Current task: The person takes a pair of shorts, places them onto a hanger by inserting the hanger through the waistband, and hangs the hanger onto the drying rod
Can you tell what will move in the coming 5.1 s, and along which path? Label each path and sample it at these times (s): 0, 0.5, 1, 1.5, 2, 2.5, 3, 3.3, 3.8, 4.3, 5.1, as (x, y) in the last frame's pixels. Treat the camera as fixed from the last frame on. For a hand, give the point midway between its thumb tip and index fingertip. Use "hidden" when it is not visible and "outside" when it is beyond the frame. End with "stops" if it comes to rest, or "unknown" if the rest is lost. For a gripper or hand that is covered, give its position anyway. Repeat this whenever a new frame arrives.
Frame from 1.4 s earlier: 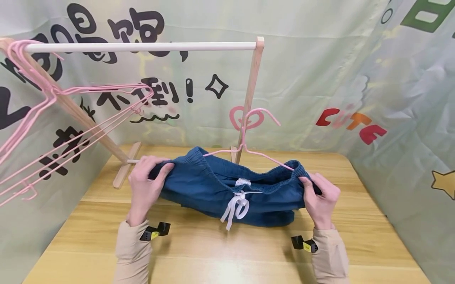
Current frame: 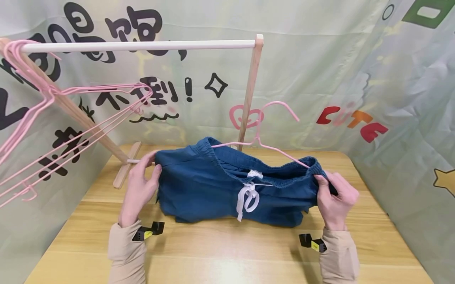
blue drawstring shorts: (240, 188) (238, 194) (231, 195) (227, 191) (217, 185) (201, 178) (183, 175) (172, 171) (157, 163) (142, 153) (121, 148)
pink clothes hanger: (257, 144) (238, 152) (234, 153) (223, 147) (202, 140) (182, 132) (155, 128) (141, 118) (125, 108) (104, 89) (103, 82)
left hand: (164, 159) (183, 168) (176, 164) (164, 161) (143, 160) (123, 159) (94, 158) (78, 151) (57, 145) (43, 140) (42, 129)
right hand: (323, 172) (309, 175) (302, 174) (308, 166) (315, 163) stops

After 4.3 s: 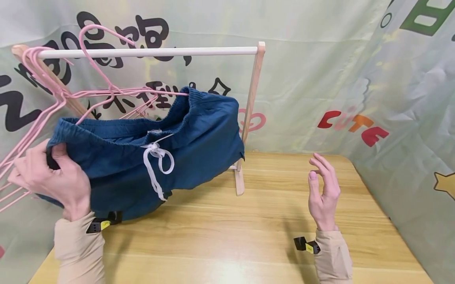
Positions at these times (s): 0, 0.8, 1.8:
blue drawstring shorts: (148, 154) (127, 148) (126, 153)
left hand: (56, 140) (55, 130) (60, 136)

